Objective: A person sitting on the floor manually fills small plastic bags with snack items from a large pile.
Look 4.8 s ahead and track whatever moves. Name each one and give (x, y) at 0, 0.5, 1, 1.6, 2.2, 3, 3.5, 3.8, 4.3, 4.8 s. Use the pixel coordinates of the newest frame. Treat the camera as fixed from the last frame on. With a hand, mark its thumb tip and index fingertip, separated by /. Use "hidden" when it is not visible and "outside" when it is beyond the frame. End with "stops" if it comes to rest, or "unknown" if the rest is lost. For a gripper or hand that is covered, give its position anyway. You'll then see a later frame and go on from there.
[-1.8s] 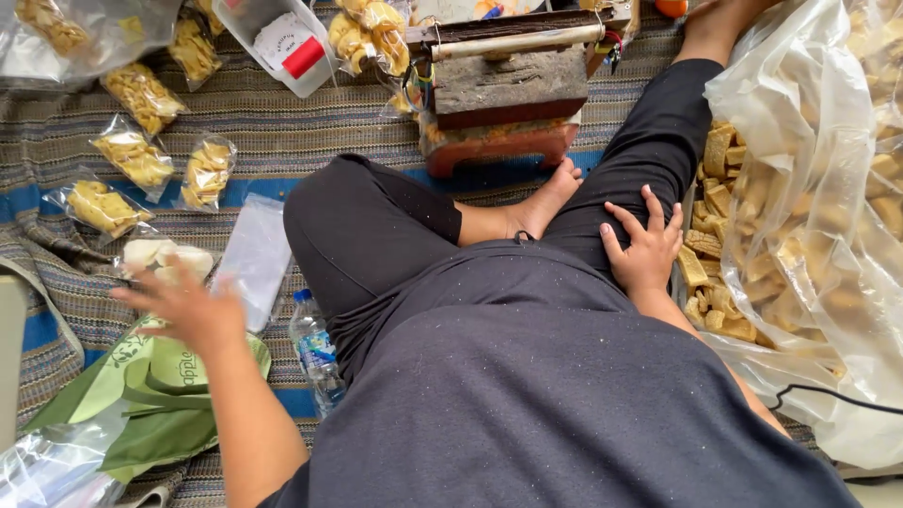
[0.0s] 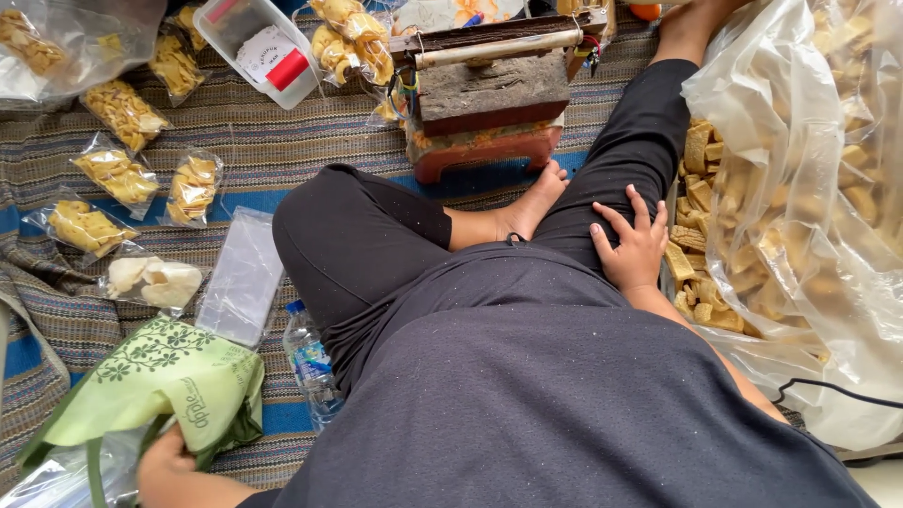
pack of clear plastic bags with green label: hidden hidden (73, 128) (539, 177) (558, 208) (527, 208) (528, 208) (505, 189) (465, 184) (490, 194)
right hand: (594, 228)/(599, 207) (590, 224)/(593, 204) (597, 221)/(599, 201) (591, 226)/(594, 204) (607, 228)/(603, 186) (581, 246)/(590, 181) (525, 262)/(571, 178) (528, 241)/(554, 202) (545, 257)/(537, 224) (533, 247)/(549, 194)

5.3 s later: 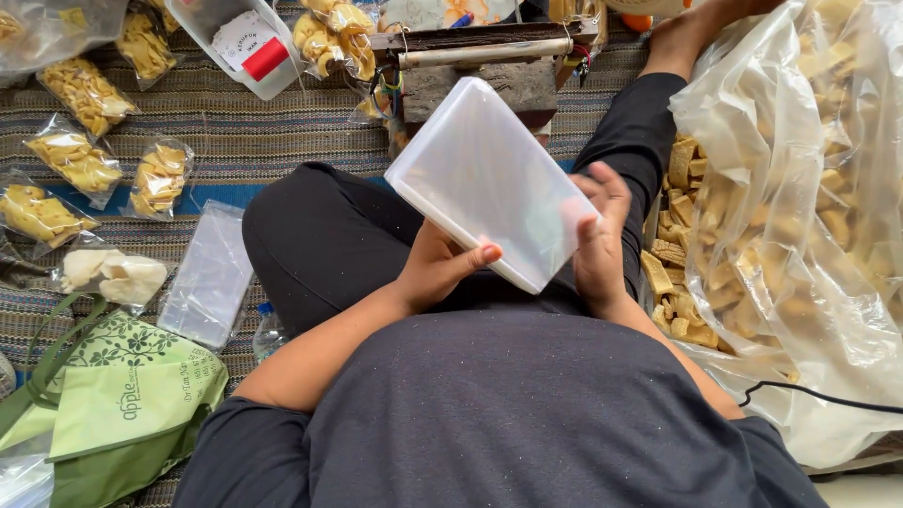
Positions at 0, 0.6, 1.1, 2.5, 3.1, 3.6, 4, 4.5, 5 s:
pack of clear plastic bags with green label: (491, 183) (524, 186) (618, 182) (446, 232) (432, 268) (437, 264) (435, 266) (437, 260) (443, 266)
left hand: (502, 249)/(498, 227) (504, 315)/(518, 219) (492, 241)/(496, 229) (475, 213)/(460, 183) (464, 221)/(448, 222) (457, 216)/(447, 212) (453, 216)/(446, 211) (458, 242)/(455, 210) (467, 264)/(469, 231)
right hand: (595, 232)/(601, 172) (503, 280)/(568, 176) (678, 206)/(568, 223) (504, 242)/(503, 209) (473, 264)/(485, 220) (513, 218)/(499, 184) (494, 235)/(486, 195) (507, 264)/(502, 200) (511, 302)/(513, 256)

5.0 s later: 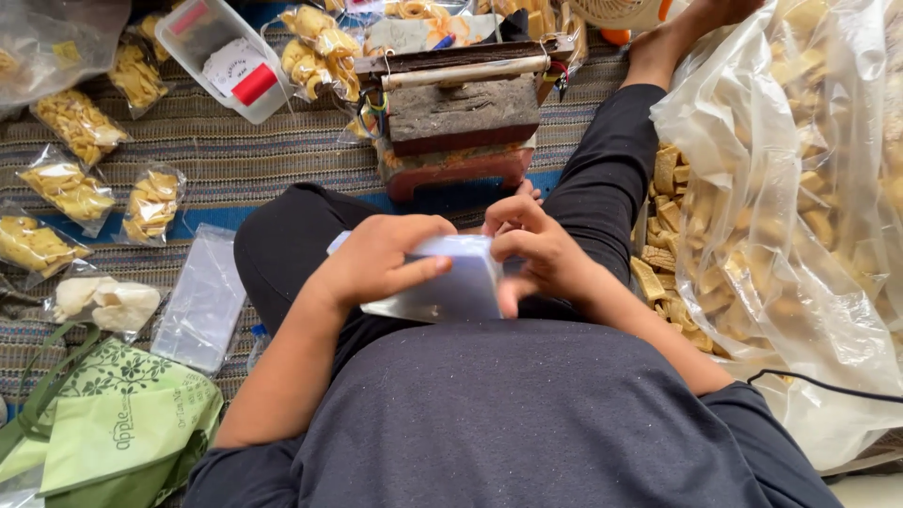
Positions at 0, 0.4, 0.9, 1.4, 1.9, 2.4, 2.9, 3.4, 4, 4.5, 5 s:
pack of clear plastic bags with green label: (430, 275) (403, 271) (407, 277) (401, 280) (401, 285) (400, 283) (390, 279) stops
left hand: (453, 271)/(454, 242) (481, 273)/(463, 241) (462, 231)/(437, 243) (457, 225)/(440, 240) (455, 221)/(449, 239) (448, 214)/(439, 233) (436, 211)/(421, 230) (437, 214)/(421, 233) (431, 208)/(420, 232) (430, 207)/(416, 232) (416, 205)/(409, 225)
right hand: (496, 306)/(497, 263) (473, 290)/(486, 268) (464, 259)/(475, 246) (455, 270)/(471, 247) (462, 263)/(475, 252) (456, 250)/(465, 236) (448, 263)/(459, 259) (452, 238)/(455, 231) (461, 242)/(462, 233) (443, 272)/(446, 272) (488, 239)/(489, 241)

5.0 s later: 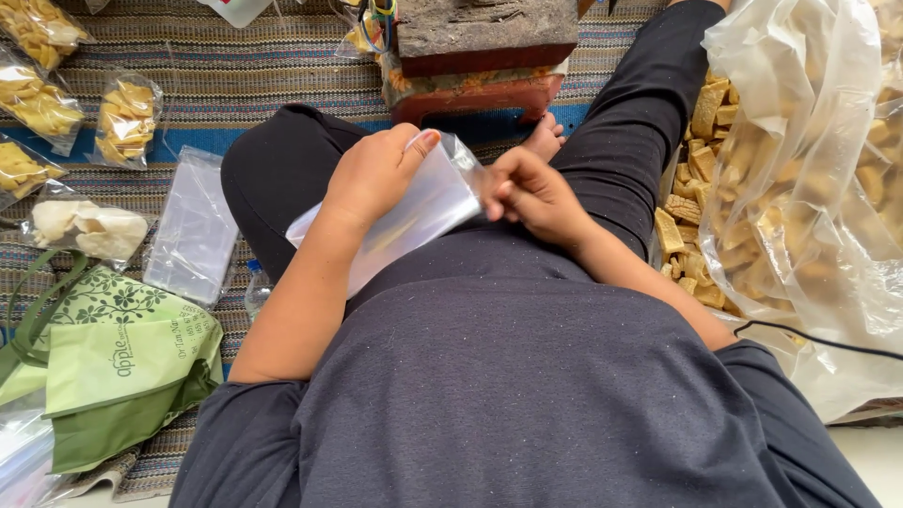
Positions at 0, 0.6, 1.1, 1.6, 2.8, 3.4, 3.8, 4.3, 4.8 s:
pack of clear plastic bags with green label: (395, 219) (348, 235) (349, 231) (351, 230) (489, 156) (495, 189) stops
left hand: (427, 130)/(418, 155) (366, 151)/(360, 175) (373, 151)/(360, 171) (375, 151)/(361, 170) (486, 161)/(465, 106) (497, 187)/(486, 140) (492, 186)/(472, 197) (478, 183)/(484, 168) (489, 167)/(498, 157)
right hand: (508, 176)/(509, 178) (629, 141)/(642, 128) (567, 50)/(581, 44) (563, 43)/(564, 36) (484, 193)/(507, 107) (527, 147)/(546, 128) (521, 166)/(514, 145) (522, 174)/(519, 173) (513, 179)/(511, 159)

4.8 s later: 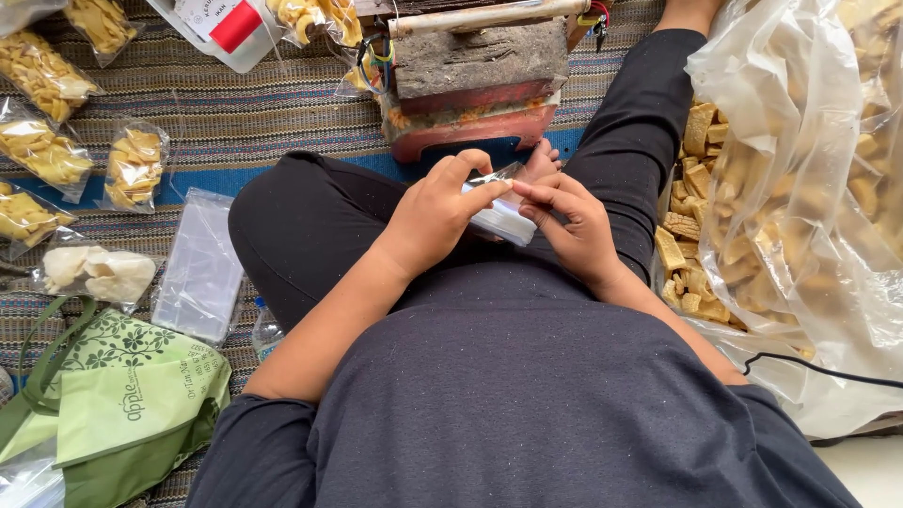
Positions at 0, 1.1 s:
pack of clear plastic bags with green label: (497, 214) (505, 232)
left hand: (495, 196)/(503, 186) (503, 209)/(505, 213)

